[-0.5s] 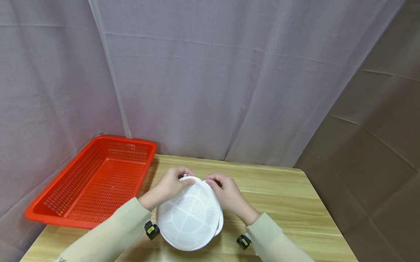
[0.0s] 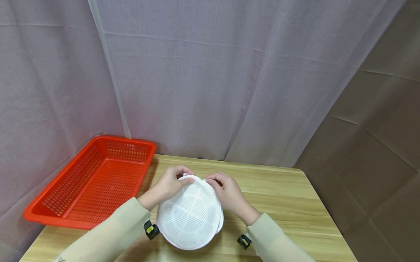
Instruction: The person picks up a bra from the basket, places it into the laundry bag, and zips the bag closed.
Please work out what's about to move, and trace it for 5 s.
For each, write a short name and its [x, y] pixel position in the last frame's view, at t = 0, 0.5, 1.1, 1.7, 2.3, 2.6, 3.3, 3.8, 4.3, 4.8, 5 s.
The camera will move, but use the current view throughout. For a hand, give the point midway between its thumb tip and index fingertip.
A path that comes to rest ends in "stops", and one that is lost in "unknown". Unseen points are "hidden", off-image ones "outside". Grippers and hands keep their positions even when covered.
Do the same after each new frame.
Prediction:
white round mesh laundry bag: [190, 213] [187, 213] [186, 212] [192, 203] [193, 204] [192, 207] [191, 210] [191, 209] [191, 207] [190, 203] [189, 201]
left hand: [201, 178] [198, 179] [197, 178] [192, 169] [197, 172] [199, 173] [199, 176] [198, 175] [195, 173] [191, 168] [189, 167]
right hand: [214, 180] [213, 183] [215, 184] [222, 178] [221, 178] [219, 179] [217, 182] [219, 182] [222, 182] stops

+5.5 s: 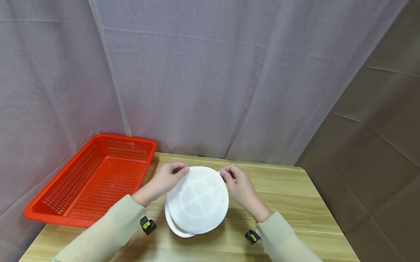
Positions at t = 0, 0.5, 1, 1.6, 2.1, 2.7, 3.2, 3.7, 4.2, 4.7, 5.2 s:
white round mesh laundry bag: [196, 202] [199, 209] [197, 212] [193, 210] [192, 209] [190, 207] [189, 206] [187, 203] [188, 202] [188, 204] [187, 207]
left hand: [197, 169] [204, 176] [203, 178] [199, 176] [197, 174] [194, 173] [192, 172] [189, 170] [191, 170] [200, 171] [201, 173]
right hand: [228, 172] [223, 176] [221, 178] [220, 179] [221, 179] [222, 180] [223, 181] [223, 182] [223, 180] [221, 180] [220, 181]

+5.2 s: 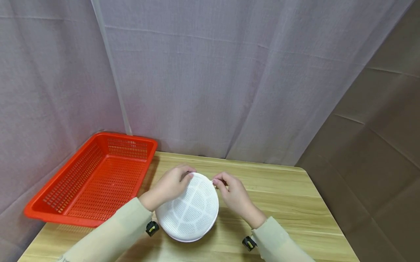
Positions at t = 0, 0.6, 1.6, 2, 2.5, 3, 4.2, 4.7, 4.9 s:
white round mesh laundry bag: [188, 207] [186, 207] [185, 205] [185, 205] [185, 202] [186, 199] [188, 196] [189, 202] [189, 204]
left hand: [202, 173] [199, 173] [196, 171] [197, 170] [194, 168] [192, 165] [193, 165] [205, 170] [208, 172]

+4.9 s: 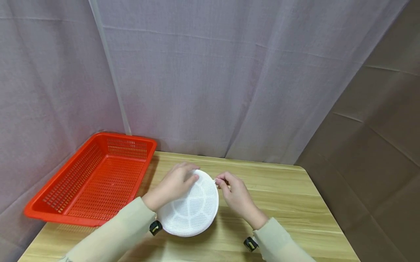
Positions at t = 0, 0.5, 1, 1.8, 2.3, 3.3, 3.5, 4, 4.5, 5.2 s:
left hand: [207, 171] [205, 173] [203, 173] [202, 173] [197, 171] [192, 167] [192, 167] [190, 166] [206, 172] [206, 176]

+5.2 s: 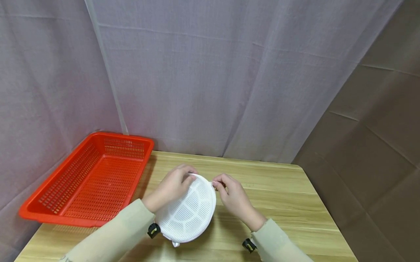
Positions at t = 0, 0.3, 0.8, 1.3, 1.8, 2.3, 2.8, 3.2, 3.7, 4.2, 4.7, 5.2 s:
left hand: [203, 175] [199, 173] [196, 171] [194, 170] [194, 169] [192, 169] [197, 169] [206, 176] [204, 177] [203, 177] [200, 174] [198, 172]

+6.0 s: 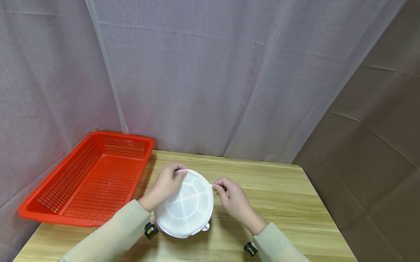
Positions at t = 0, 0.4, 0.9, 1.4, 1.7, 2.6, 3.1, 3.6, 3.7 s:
left hand: [194, 170] [196, 171] [207, 176] [204, 177] [202, 176] [197, 172] [196, 172] [192, 170] [192, 170]

